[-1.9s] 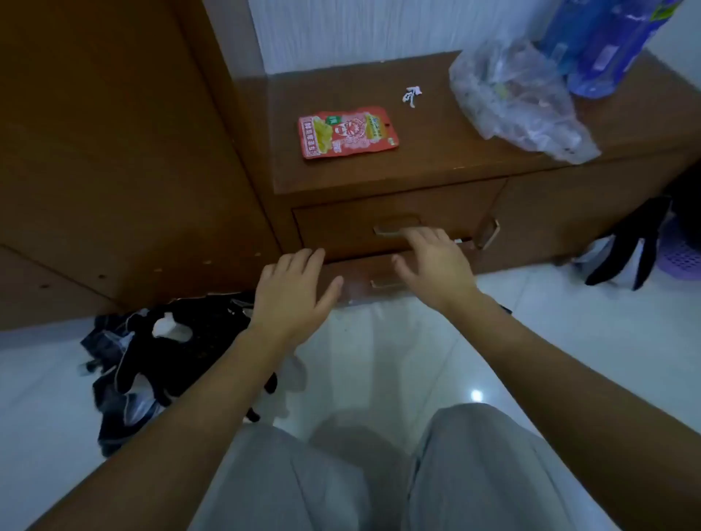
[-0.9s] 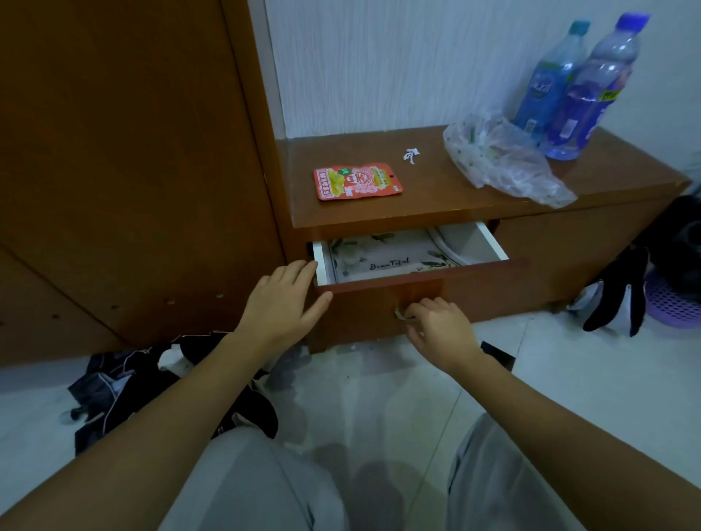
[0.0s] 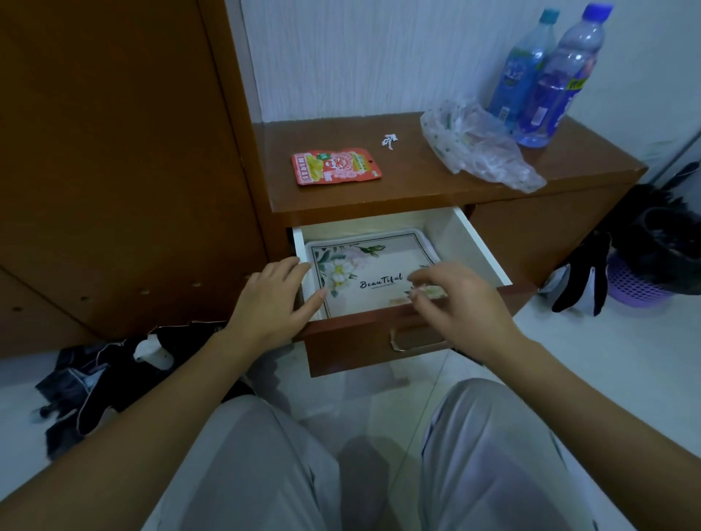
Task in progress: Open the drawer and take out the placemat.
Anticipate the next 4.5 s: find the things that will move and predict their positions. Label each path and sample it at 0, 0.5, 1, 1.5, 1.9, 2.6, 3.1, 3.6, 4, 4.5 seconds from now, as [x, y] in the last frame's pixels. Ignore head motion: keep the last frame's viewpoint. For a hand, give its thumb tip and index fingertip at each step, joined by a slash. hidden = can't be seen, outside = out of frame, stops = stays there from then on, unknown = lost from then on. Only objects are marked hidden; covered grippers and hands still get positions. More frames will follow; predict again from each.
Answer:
white floral 'Beautiful' placemat: [380, 281] [380, 281] [380, 281] [378, 280] [381, 285] [389, 288] [385, 293] [390, 295] [385, 272] [381, 263]
left hand: [325, 289]/[309, 264] [321, 295]/[306, 264] [325, 293]/[310, 259] [321, 293]/[306, 254] [322, 293]/[306, 254] [326, 296]/[309, 254] [320, 300]/[304, 263] [323, 297]/[307, 264] [344, 267]/[333, 248] [340, 233]/[342, 230]
right hand: [414, 291]/[412, 279] [350, 311]/[339, 283] [341, 288]/[335, 261] [312, 275]/[302, 248] [313, 278]/[306, 251] [329, 275]/[323, 256] [326, 282]/[322, 262] [350, 263]/[354, 262] [359, 232]/[357, 227] [399, 221]/[402, 219]

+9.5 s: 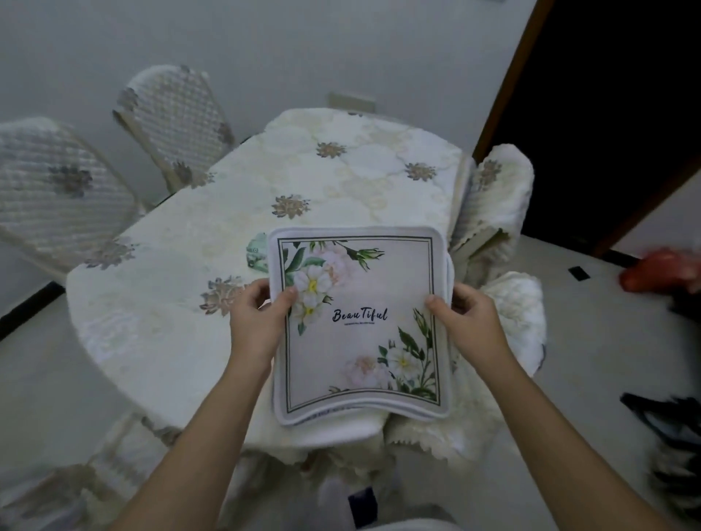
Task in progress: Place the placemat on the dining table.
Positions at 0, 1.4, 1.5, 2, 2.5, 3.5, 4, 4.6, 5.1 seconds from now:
white floral 'Beautiful' placemat: [360, 319] [168, 354] [177, 357] [180, 358] [192, 331] [189, 317] [426, 411] outside outside
stack of placemats with pink floral top: hidden [98, 416] [110, 418] [113, 423] [153, 388] stops
left hand: [292, 288]/[289, 285] [106, 338]/[107, 334] [116, 346]/[117, 334] [115, 370]/[107, 357] [134, 327]/[132, 314] [113, 327]/[110, 319] [334, 394]/[326, 384] [627, 437]/[625, 429] [694, 325]/[699, 320]
right hand: [428, 296]/[425, 288] [227, 321]/[229, 319] [235, 330]/[242, 325] [240, 351]/[251, 332] [239, 349]/[256, 339] [253, 333]/[256, 329] [521, 470]/[524, 456] outside outside

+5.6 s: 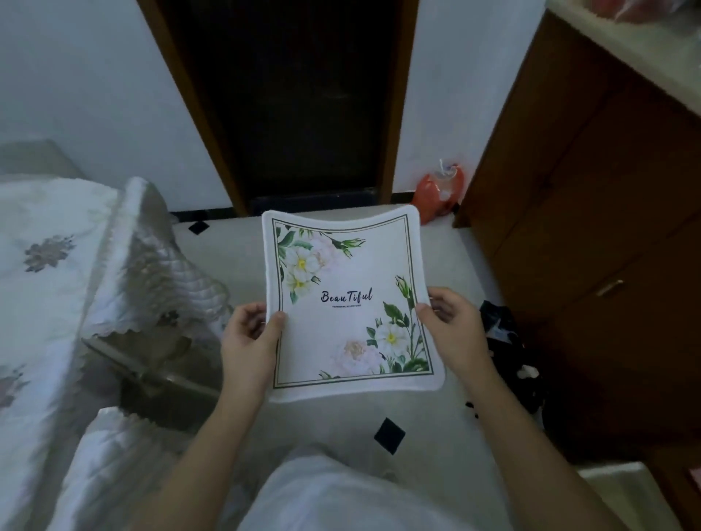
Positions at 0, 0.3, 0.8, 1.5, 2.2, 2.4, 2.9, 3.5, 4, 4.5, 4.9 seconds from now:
white floral 'Beautiful' placemat: [347, 300] [301, 239] [311, 157] [189, 115] [117, 93] [89, 98] [10, 155] outside outside outside outside
left hand: [280, 314]/[272, 311] [245, 258]/[239, 256] [265, 155]/[261, 153] [157, 123]/[154, 121] [82, 95]/[80, 95] [59, 103]/[56, 102] [9, 161]/[8, 167] outside outside outside outside
right hand: [418, 307]/[415, 293] [357, 229]/[353, 217] [358, 156]/[354, 144] [222, 93]/[215, 89] [149, 76]/[142, 70] [113, 76]/[103, 69] outside outside outside outside outside

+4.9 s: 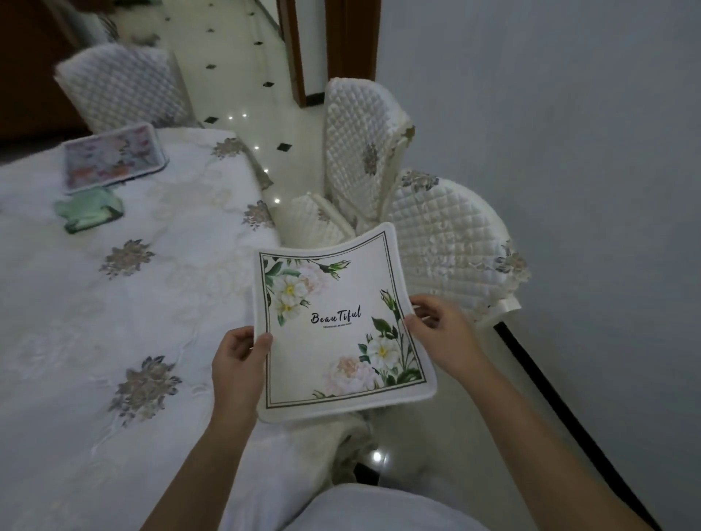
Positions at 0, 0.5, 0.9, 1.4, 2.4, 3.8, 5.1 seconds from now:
white floral 'Beautiful' placemat: [337, 321] [287, 321] [245, 349] [216, 364] [217, 350] stops
left hand: [268, 333]/[262, 332] [255, 396]/[249, 397] [254, 424]/[246, 428] [241, 429]/[231, 434] [215, 413]/[208, 424] [175, 414]/[160, 422] [264, 392]/[246, 405]
right hand: [406, 317]/[399, 307] [328, 259]/[317, 259] [257, 280]/[248, 285] [240, 296]/[228, 295] [239, 300]/[222, 293] [178, 339]/[150, 331] [269, 302]/[250, 296]

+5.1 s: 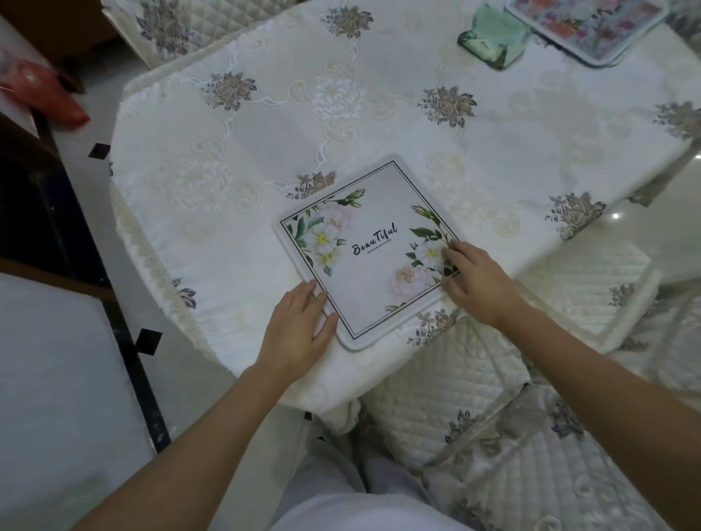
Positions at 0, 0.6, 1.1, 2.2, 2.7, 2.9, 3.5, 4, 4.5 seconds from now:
left hand: [333, 314]/[323, 296] [363, 363]/[355, 339] [375, 358]/[366, 334] [324, 230]/[315, 214] [327, 224]/[319, 207] [339, 223]/[333, 207] [313, 256]/[303, 238] [351, 341]/[342, 316] [383, 380]/[372, 338]
right hand: [446, 280]/[447, 253] [427, 343]/[420, 318] [406, 343]/[397, 319] [373, 200]/[377, 177] [365, 197]/[366, 179] [347, 218]/[344, 201] [418, 232]/[417, 207] [437, 315]/[440, 290] [408, 357]/[408, 323]

